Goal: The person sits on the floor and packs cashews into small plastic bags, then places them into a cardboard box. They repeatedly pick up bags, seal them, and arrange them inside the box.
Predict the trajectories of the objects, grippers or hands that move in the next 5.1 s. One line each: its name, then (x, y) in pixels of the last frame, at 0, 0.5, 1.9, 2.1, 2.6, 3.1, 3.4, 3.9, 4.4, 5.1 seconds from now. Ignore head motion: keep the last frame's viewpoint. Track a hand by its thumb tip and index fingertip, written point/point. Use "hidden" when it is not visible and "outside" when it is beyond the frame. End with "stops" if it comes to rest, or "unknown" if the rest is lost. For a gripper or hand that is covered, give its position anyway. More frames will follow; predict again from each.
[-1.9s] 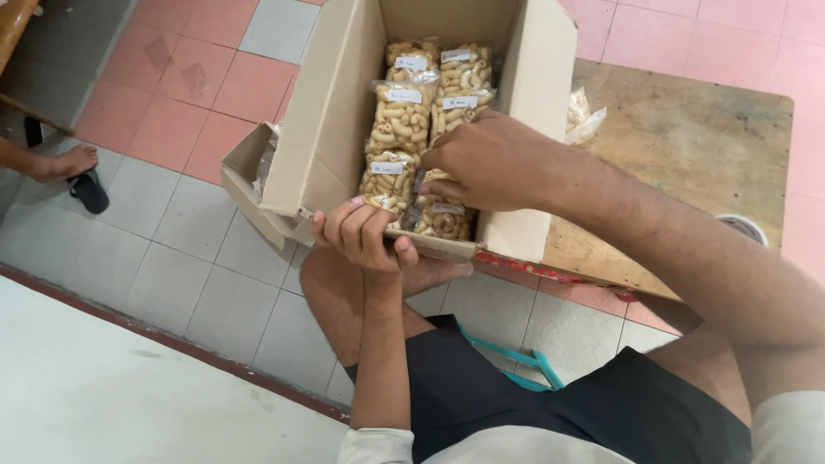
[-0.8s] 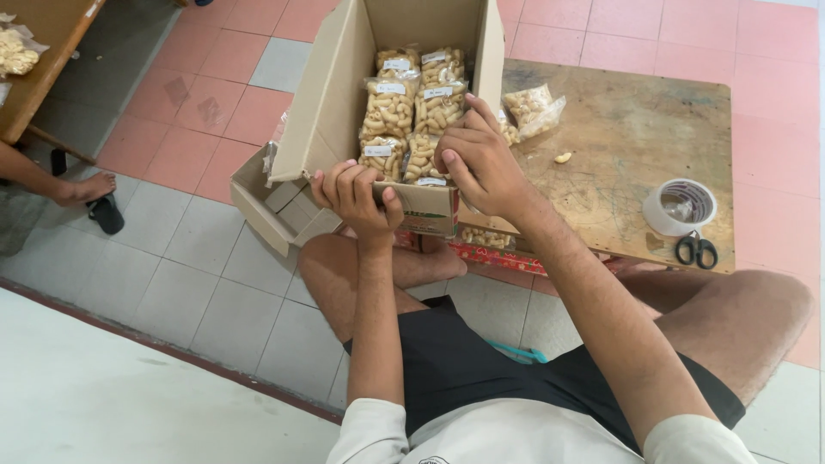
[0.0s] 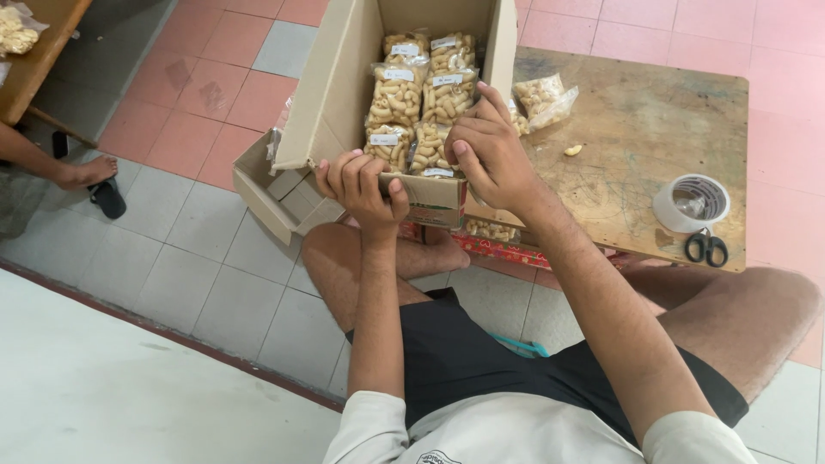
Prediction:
large open cardboard box: (402, 97) (406, 92) (411, 107) (426, 123) stops
small clear bag of cashews: (544, 101) (544, 101) (566, 134) (565, 178) (556, 206) (555, 205) (552, 204) (562, 203) (562, 200) (556, 205)
left hand: (391, 181)/(385, 172) (389, 181)/(386, 171) (494, 140)/(481, 102) (527, 171)/(523, 136) (547, 199)/(542, 192) (547, 203)/(535, 195) (540, 201)/(529, 195) (552, 208)/(538, 192) (539, 202)/(530, 193) (532, 202)/(525, 195)
right hand: (460, 137)/(455, 164) (460, 140)/(448, 158) (593, 127)/(587, 107) (601, 158)/(598, 154) (579, 198)/(592, 158) (570, 191)/(564, 193) (570, 188)/(564, 193) (583, 186)/(577, 194) (578, 222)/(649, 168) (557, 228)/(577, 185)

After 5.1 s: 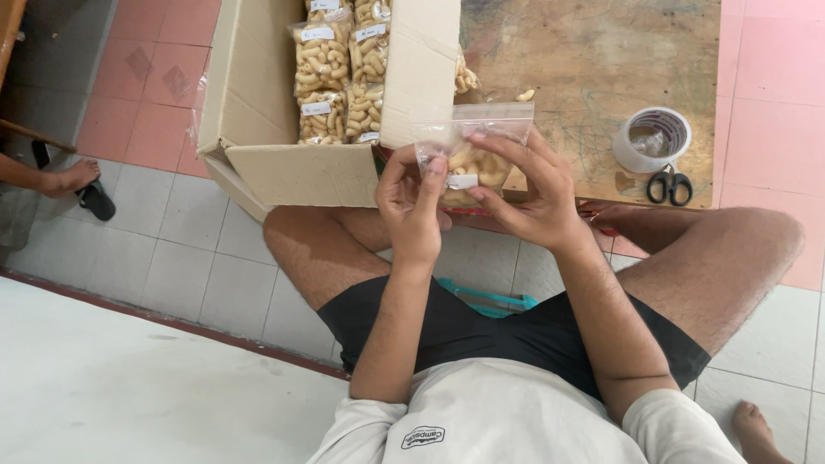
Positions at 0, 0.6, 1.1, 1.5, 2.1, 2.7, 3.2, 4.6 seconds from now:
small clear bag of cashews: (473, 160) (473, 160) (471, 162) (463, 171) (466, 167) (467, 164) (464, 189) (488, 196)
left hand: (440, 160)/(436, 154) (462, 161)/(451, 147) (456, 162)/(446, 153) (446, 166)/(443, 182) (448, 178)/(437, 165) (445, 186)/(436, 184) (440, 195)/(421, 179) (501, 235)/(453, 165)
right hand: (468, 185)/(477, 137) (469, 186)/(473, 141) (468, 190)/(471, 143) (448, 225)/(460, 145) (458, 212)/(475, 140) (455, 217)/(477, 136) (448, 214)/(465, 164) (464, 223)/(491, 161)

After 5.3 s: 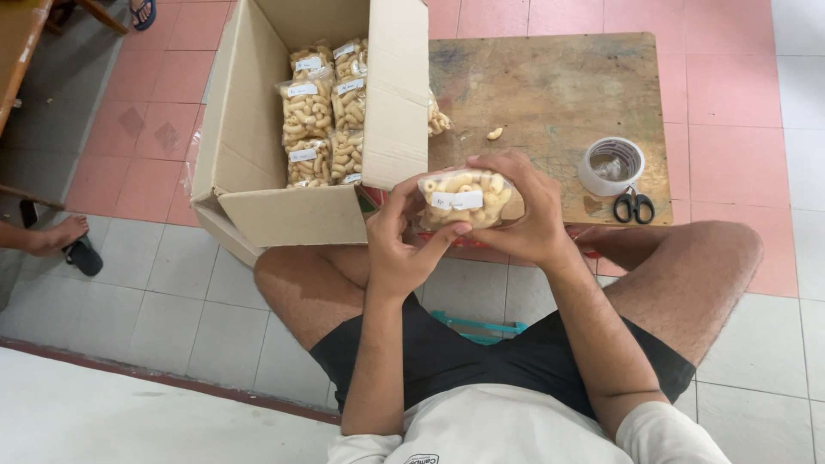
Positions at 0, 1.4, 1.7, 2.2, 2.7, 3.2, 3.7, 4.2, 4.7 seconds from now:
large open cardboard box: (316, 116) (316, 116) (316, 116) (285, 107) (307, 99) (319, 104) (321, 103) (309, 96) (325, 126)
small clear bag of cashews: (464, 200) (459, 191) (425, 210) (332, 56) (299, 143) (310, 170) (310, 182) (329, 175) (329, 175)
left hand: (473, 227)/(437, 176) (447, 210)/(425, 174) (430, 228)/(392, 181) (298, 180)/(289, 170) (311, 199)/(307, 193) (320, 204)/(313, 200) (329, 205)/(315, 197) (304, 191)/(298, 183) (308, 183)/(300, 170)
right hand: (449, 224)/(472, 163) (441, 206)/(450, 167) (414, 218)/(404, 178) (301, 99)/(293, 6) (289, 142)/(270, 105) (303, 156)/(292, 130) (296, 173)/(289, 138) (350, 44)/(346, 37) (577, 154)/(574, 153)

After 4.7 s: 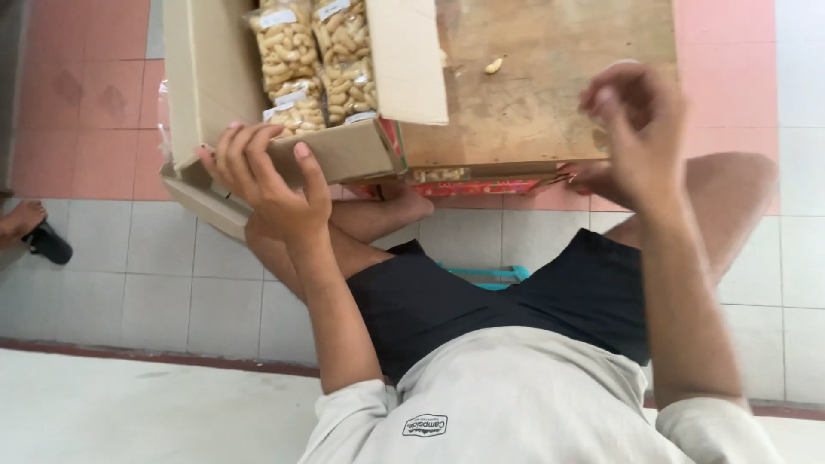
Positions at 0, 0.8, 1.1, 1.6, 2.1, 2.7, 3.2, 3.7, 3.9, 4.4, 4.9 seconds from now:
large open cardboard box: (309, 75) (293, 76) (287, 68) (330, 73) (356, 80) stops
small clear bag of cashews: (427, 56) (427, 56) (427, 50) (568, 74) outside outside hidden hidden hidden hidden hidden
left hand: (299, 145)/(286, 130) (382, 103)/(392, 78) (379, 106)/(394, 87) (422, 140)/(438, 130) (524, 114)/(513, 91) (560, 128)/(545, 107) (545, 120)/(536, 121) (526, 116)/(521, 102) (524, 114)/(511, 97) (475, 118)/(490, 154) (516, 180)/(425, 113)
right hand: (601, 86)/(597, 85) (428, 101)/(415, 50) (424, 88)/(427, 65) (545, 80)/(547, 41) (551, 118)/(536, 83) (573, 96)/(570, 88) (570, 104)/(576, 76) (581, 120)/(633, 58) (568, 133)/(550, 103) (494, 188)/(520, 119) (526, 192)/(568, 145)

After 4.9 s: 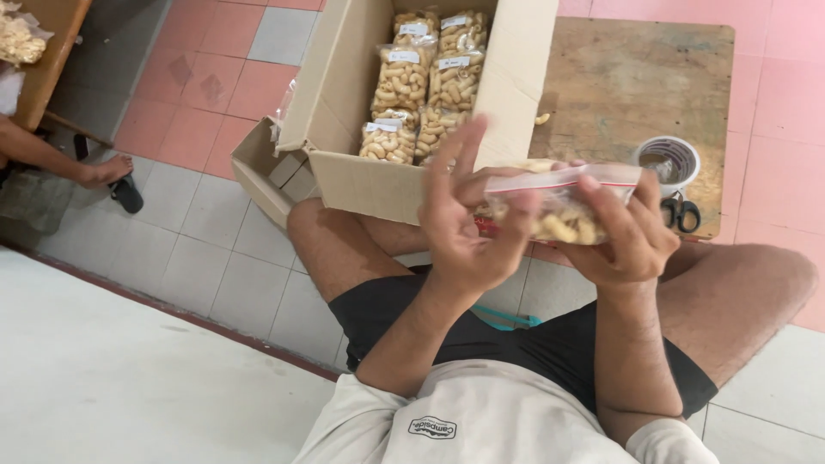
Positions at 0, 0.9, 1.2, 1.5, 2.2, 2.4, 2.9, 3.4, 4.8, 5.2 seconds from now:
large open cardboard box: (415, 98) (415, 98) (415, 98) (415, 98) (415, 98) (415, 98) (415, 98) (415, 98) (409, 83) (408, 82)
small clear bag of cashews: (562, 206) (570, 232) (631, 219) (600, 212) (556, 178) (552, 179) (544, 180) (532, 178) (367, 78) (375, 101)
left hand: (530, 195)/(465, 125) (522, 196)/(553, 207) (568, 269)/(566, 179) (583, 256)/(581, 166) (525, 210)/(532, 148) (530, 211)/(527, 152) (523, 209)/(520, 153) (496, 201)/(509, 153) (392, 170)/(379, 159) (394, 172)/(380, 158)
right hand: (545, 218)/(589, 182) (545, 229)/(593, 216) (594, 253)/(676, 186) (572, 245)/(638, 175) (527, 215)/(587, 143) (523, 214)/(582, 143) (513, 218)/(572, 134) (513, 203)/(562, 157) (375, 105)/(369, 64) (388, 115)/(380, 69)

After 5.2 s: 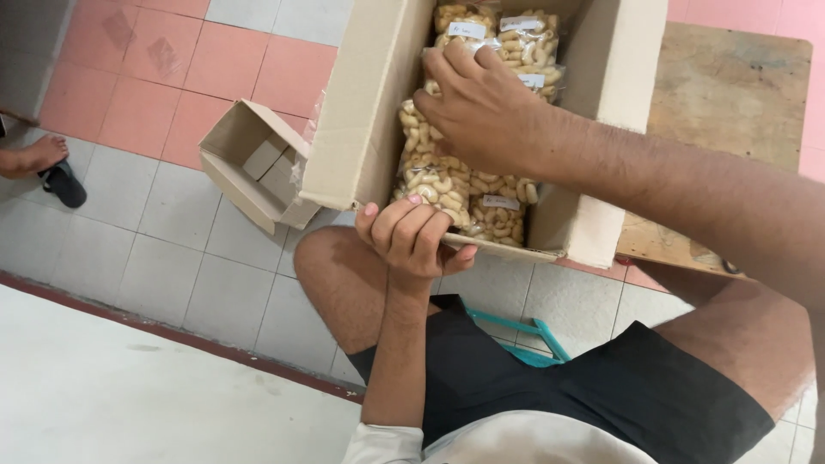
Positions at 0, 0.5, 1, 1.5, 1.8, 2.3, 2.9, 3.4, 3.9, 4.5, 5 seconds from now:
large open cardboard box: (480, 122) (486, 124) (464, 128) (511, 121) (496, 132) (496, 132) (478, 147) (485, 128) (332, 164) (306, 148) (335, 141)
left hand: (472, 250)/(442, 221) (472, 244)/(444, 215) (468, 254)/(441, 215) (505, 261)/(472, 223) (593, 290)/(561, 239) (414, 261)/(360, 240) (351, 280)/(313, 267) (379, 215)/(365, 164) (278, 302)/(280, 250) (310, 280)/(285, 285) (336, 228)/(326, 210)
right hand: (438, 152)/(429, 93) (475, 100)/(446, 76) (581, 263)/(588, 155) (632, 259)/(623, 256) (631, 265)/(618, 267) (623, 268)/(609, 269) (626, 290)/(665, 197) (531, 229)/(581, 140) (436, 211)/(416, 125) (424, 167)/(390, 95) (434, 144)/(356, 77)

